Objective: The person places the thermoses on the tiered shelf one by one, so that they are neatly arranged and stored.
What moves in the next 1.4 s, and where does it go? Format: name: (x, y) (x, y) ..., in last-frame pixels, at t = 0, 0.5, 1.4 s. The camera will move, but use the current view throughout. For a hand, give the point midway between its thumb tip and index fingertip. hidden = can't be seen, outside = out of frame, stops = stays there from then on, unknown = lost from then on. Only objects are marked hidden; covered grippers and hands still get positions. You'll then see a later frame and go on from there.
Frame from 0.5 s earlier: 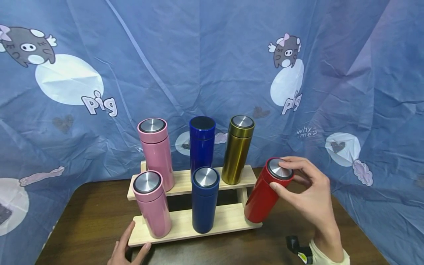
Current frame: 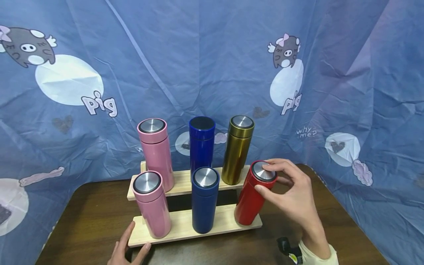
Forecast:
red thermos: (254, 194) (247, 195) (244, 196)
right hand: (255, 174) (246, 177) (244, 178)

